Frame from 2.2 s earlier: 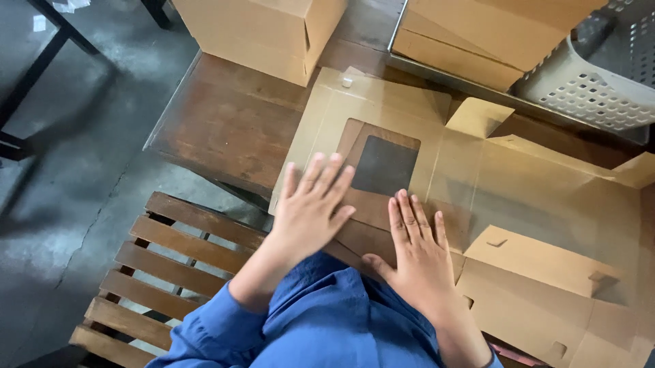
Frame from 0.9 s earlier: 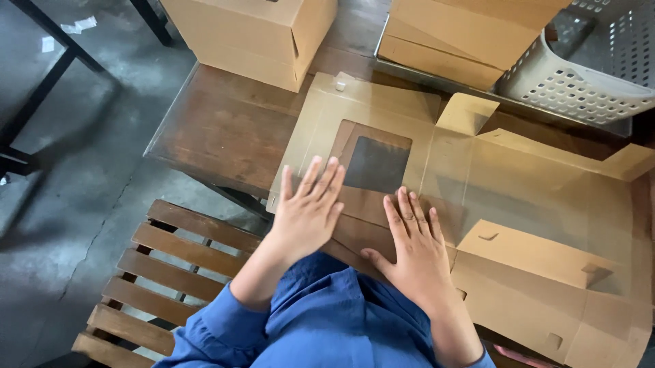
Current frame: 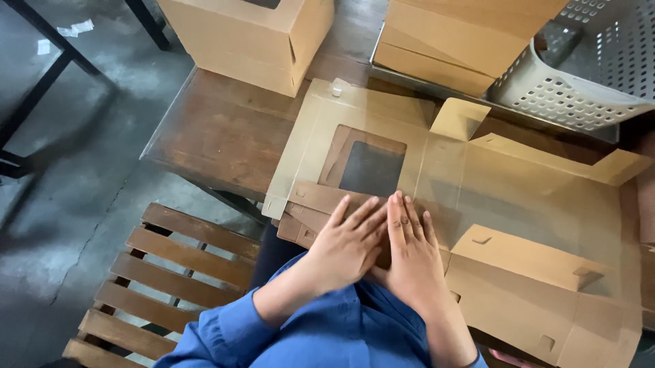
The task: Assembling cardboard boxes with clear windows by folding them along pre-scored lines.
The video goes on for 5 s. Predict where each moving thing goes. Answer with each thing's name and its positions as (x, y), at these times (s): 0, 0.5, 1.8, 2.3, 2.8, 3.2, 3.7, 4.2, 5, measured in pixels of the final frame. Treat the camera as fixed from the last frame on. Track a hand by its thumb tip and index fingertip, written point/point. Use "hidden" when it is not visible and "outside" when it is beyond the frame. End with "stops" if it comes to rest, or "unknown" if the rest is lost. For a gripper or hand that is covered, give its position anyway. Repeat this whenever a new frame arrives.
left hand: (381, 251)/(393, 215) (376, 264)/(383, 228) (270, 229)/(283, 205) (284, 200)/(287, 174) (289, 212)/(290, 197) (328, 245)/(293, 199) (325, 253)/(294, 197) (342, 259)/(305, 193) (374, 293)/(353, 213)
right hand: (364, 267)/(394, 200) (391, 251)/(379, 203) (376, 259)/(385, 210) (378, 257)/(386, 211) (378, 254)/(386, 211) stops

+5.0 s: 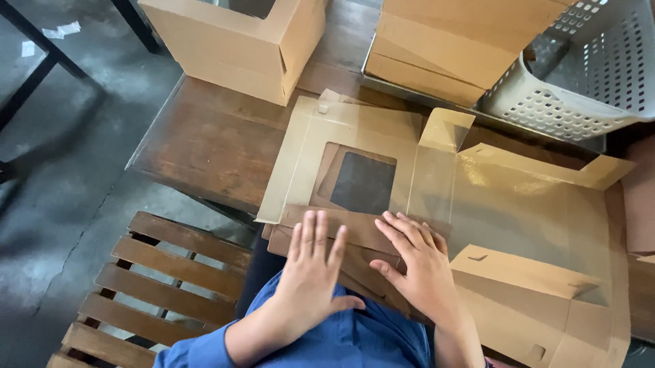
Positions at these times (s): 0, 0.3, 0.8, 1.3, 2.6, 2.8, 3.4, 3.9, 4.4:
left hand: (367, 305)/(345, 225) (391, 326)/(378, 235) (371, 307)/(375, 237) (370, 309)/(377, 244) (377, 311)/(393, 245) (377, 311)/(393, 245) (382, 313)/(393, 245) (409, 241)/(397, 176) (429, 205)/(415, 146)
right hand: (372, 262)/(378, 222) (380, 260)/(380, 220) (379, 269)/(398, 223) (367, 246)/(389, 203) (386, 153)/(427, 128) (391, 141)/(425, 118) (449, 118)/(429, 115) (398, 148)/(411, 119) (417, 158)/(420, 113)

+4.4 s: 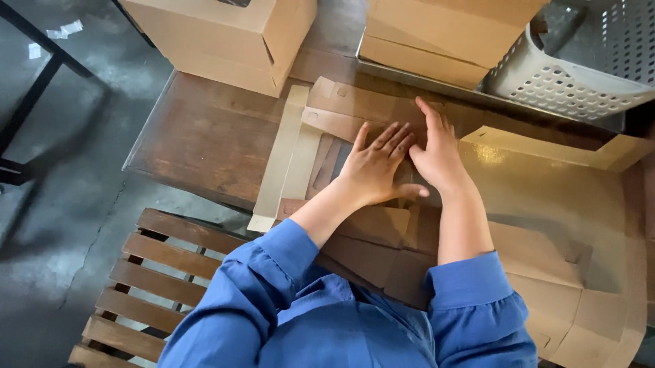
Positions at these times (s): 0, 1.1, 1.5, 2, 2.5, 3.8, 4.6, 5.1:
left hand: (427, 195)/(413, 134) (372, 146)/(341, 112) (391, 162)/(361, 115) (404, 175)/(393, 128) (432, 198)/(414, 153) (348, 133)/(316, 110) (288, 115)/(303, 95) (294, 139)/(304, 115)
right hand: (415, 147)/(417, 99) (411, 146)/(407, 110) (412, 145)/(410, 109) (411, 147)/(413, 108) (433, 146)/(425, 102) (404, 140)/(407, 116) (401, 143)/(404, 114) (398, 142)/(404, 114)

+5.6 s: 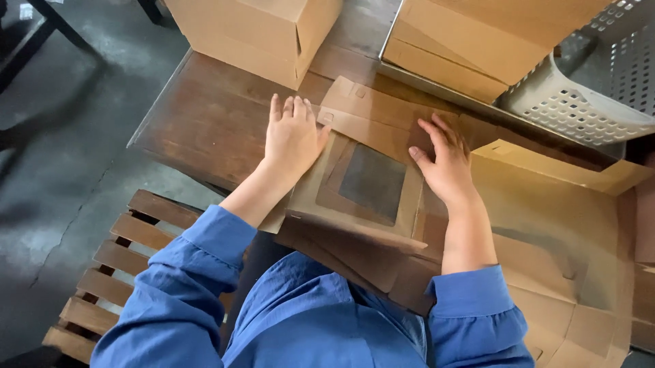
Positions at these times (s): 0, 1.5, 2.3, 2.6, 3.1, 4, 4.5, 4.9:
flat brown cardboard box blank with clear window: (449, 208) (448, 208) (450, 205) (448, 203) (446, 200) (445, 203) (460, 202) (468, 201)
left hand: (326, 128)/(307, 103) (386, 176)/(385, 126) (401, 198)/(408, 141) (355, 212)/(363, 162) (330, 255)/(322, 202) (326, 291)/(320, 204) (332, 262)/(334, 192) (337, 260)/(343, 182)
right hand: (412, 150)/(420, 122) (412, 147)/(419, 120) (409, 150)/(419, 120) (402, 149)/(414, 120) (395, 147)/(409, 119) (293, 163)/(314, 118) (350, 150)/(380, 114) (355, 147)/(393, 114)

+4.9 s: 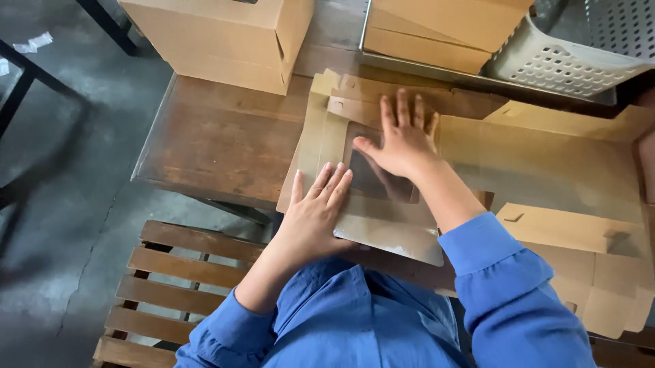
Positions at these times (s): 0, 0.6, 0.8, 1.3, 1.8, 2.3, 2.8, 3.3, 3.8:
left hand: (357, 250)/(349, 174) (369, 256)/(354, 179) (339, 223)/(322, 183) (315, 236)/(300, 214) (306, 220)/(298, 206) (307, 217)/(314, 204) (311, 223)/(330, 204) (338, 230)/(335, 207) (342, 234)/(335, 207)
right hand: (355, 138)/(385, 99) (321, 129)/(335, 90) (337, 93)/(334, 67) (336, 91)/(303, 77) (329, 94)/(302, 90) (326, 96)/(302, 90) (335, 85)/(328, 88) (358, 130)/(325, 112) (355, 200)/(318, 186)

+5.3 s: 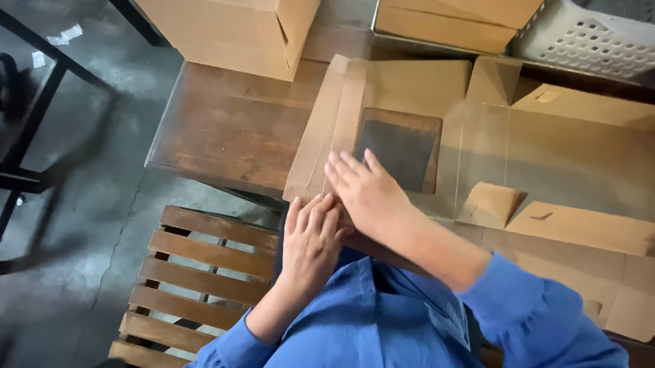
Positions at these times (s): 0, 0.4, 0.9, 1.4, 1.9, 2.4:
left hand: (351, 229)/(339, 206) (351, 231)/(339, 210) (352, 228)/(342, 206) (351, 227)/(341, 206) (349, 226)/(342, 210) (363, 185)/(354, 141)
right hand: (342, 200)/(326, 167) (357, 206)/(324, 186) (364, 137)/(339, 112) (361, 126)/(341, 100) (359, 224)/(342, 202) (345, 230)/(337, 206)

